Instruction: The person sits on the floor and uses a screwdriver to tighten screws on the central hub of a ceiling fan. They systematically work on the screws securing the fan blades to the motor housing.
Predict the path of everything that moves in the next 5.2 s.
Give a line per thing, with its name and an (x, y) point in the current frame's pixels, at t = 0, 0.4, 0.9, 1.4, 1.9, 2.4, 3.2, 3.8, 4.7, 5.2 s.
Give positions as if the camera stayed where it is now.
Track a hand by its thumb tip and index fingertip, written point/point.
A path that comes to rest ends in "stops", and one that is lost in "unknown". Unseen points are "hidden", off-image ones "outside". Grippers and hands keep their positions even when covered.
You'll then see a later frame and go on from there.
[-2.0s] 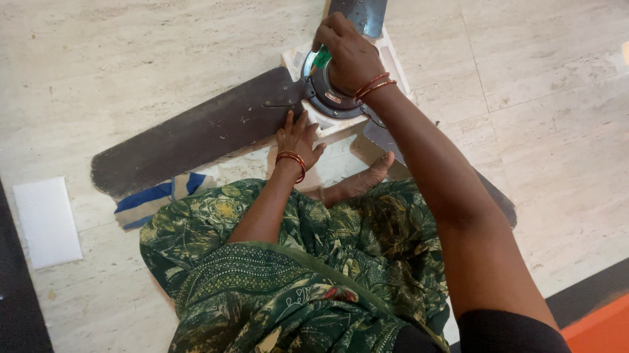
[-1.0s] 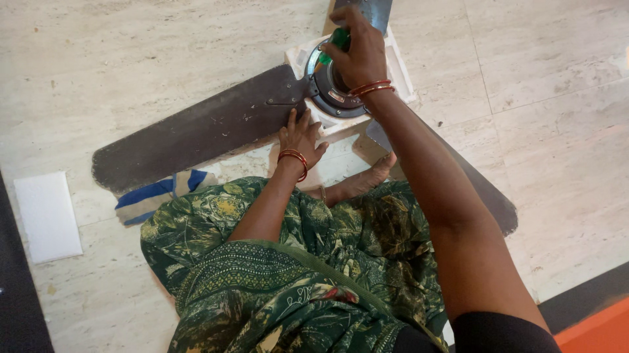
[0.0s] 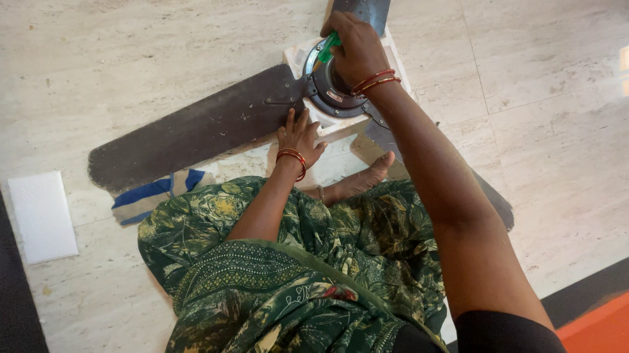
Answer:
green-handled screwdriver: (326, 53) (324, 51) (321, 53) (326, 50) (325, 49) (323, 54) (326, 64) (394, 126) (328, 130) (328, 130)
right hand: (332, 46)/(328, 30) (333, 43)/(326, 27) (317, 42)/(321, 33) (336, 36)/(329, 24) (335, 40)/(329, 28) (325, 42)/(319, 32) (335, 60)/(324, 59) (424, 113)/(436, 103) (341, 115)/(344, 106) (340, 114)/(344, 106)

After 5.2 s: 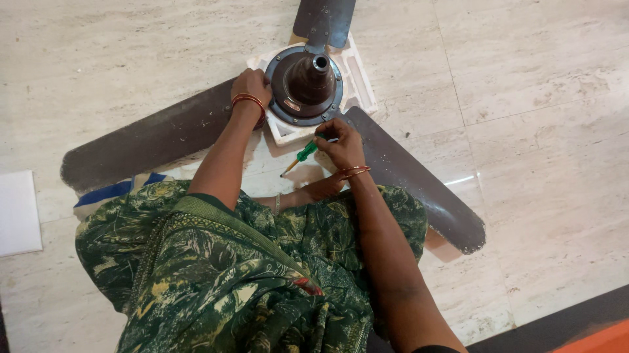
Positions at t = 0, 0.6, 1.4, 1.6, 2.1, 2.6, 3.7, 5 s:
green-handled screwdriver: (304, 155) (303, 156) (303, 157) (296, 160) (279, 174) (282, 179) (284, 160) (302, 170)
left hand: (269, 85)/(265, 82) (269, 86)/(263, 87) (269, 84)/(260, 84) (276, 99)/(270, 103) (276, 152)/(276, 154) (278, 158)/(279, 157) (291, 157)/(287, 148) (286, 196)/(284, 165)
right hand: (316, 140)/(320, 131) (316, 141)/(320, 134) (316, 142)/(320, 134) (307, 146)/(311, 136) (281, 165)/(283, 144) (286, 165)/(288, 154) (404, 136)/(405, 134) (306, 164)/(312, 155)

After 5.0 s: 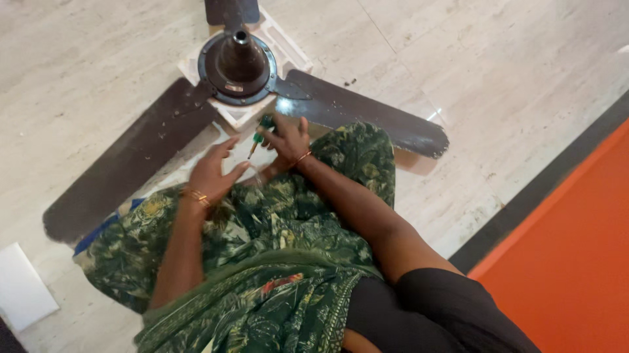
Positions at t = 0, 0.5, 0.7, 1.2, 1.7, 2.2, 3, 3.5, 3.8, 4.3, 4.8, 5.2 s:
green-handled screwdriver: (259, 136) (334, 78) (334, 84) (318, 93) (310, 97) (310, 96) (299, 97) (287, 90) (287, 85) (287, 79) (282, 84) (293, 79)
left hand: (250, 166)/(238, 138) outside outside/(203, 345) outside outside (245, 197)/(236, 210) (244, 184)/(240, 184) (247, 184)/(241, 184) stops
right hand: (260, 129)/(265, 119) (354, 67)/(353, 61) (354, 73)/(354, 73) (331, 85)/(335, 78) (323, 94)/(326, 86) (319, 92)/(326, 87) (305, 97)/(312, 89) (283, 91)/(290, 82) (279, 88)/(288, 77) (282, 82)/(286, 73) (286, 81)/(279, 80) (303, 82)/(301, 70)

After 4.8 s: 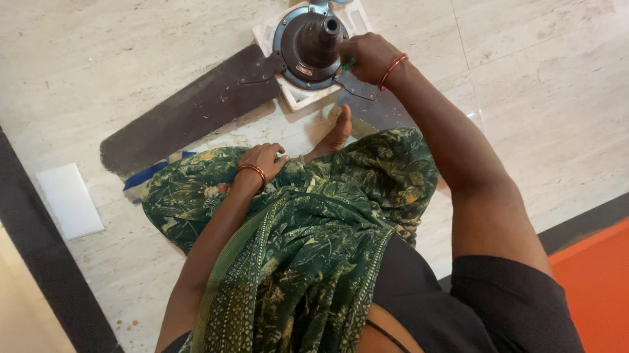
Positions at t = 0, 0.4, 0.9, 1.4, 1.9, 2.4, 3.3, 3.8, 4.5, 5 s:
green-handled screwdriver: (346, 66) (360, 63) (393, 81) (383, 80) (379, 80) (358, 72) (354, 68) (349, 66) (360, 66) (376, 84)
right hand: (350, 64)/(345, 61) (369, 69)/(371, 57) (409, 80)/(420, 74) (397, 80)/(409, 74) (391, 81)/(403, 71) (359, 72)/(363, 56) (357, 63)/(362, 53) (341, 56)/(349, 51) (361, 64)/(366, 47) (384, 86)/(396, 76)

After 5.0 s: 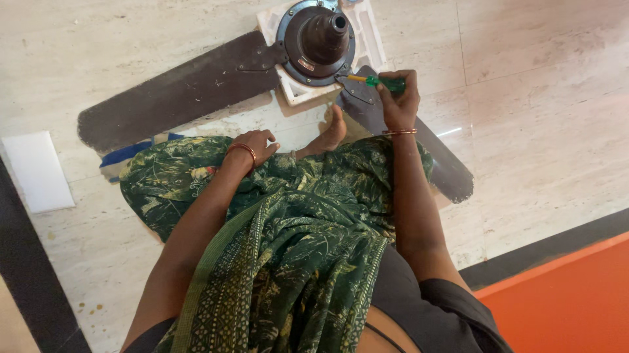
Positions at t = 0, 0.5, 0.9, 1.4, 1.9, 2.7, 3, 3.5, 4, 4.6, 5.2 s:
green-handled screwdriver: (371, 81) (371, 82) (371, 79) (376, 82) (372, 82) (362, 83) (361, 78) (356, 67) (355, 67) (356, 62) (361, 63)
right hand: (379, 85)/(391, 76) (378, 86)/(390, 78) (376, 82)/(389, 76) (382, 84)/(394, 78) (378, 85)/(391, 78) (361, 86)/(375, 81) (360, 78)/(376, 73) (350, 66)/(362, 53) (347, 66)/(363, 55) (348, 62)/(360, 53) (353, 62)/(370, 51)

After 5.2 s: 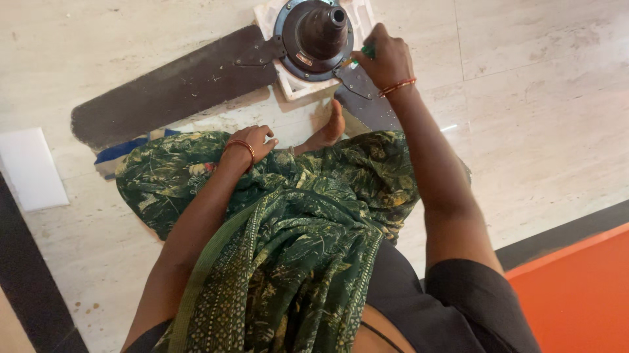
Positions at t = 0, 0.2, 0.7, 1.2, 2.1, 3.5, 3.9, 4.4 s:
green-handled screwdriver: (361, 55) (363, 61) (362, 83) (358, 90) (347, 69) hidden hidden (349, 61)
right hand: (352, 54)/(370, 43) (353, 63)/(373, 53) (363, 90)/(368, 81) (361, 97)/(362, 86) (361, 71)/(354, 72) (355, 71)/(356, 67) (352, 79)/(358, 77) (348, 66)/(351, 55)

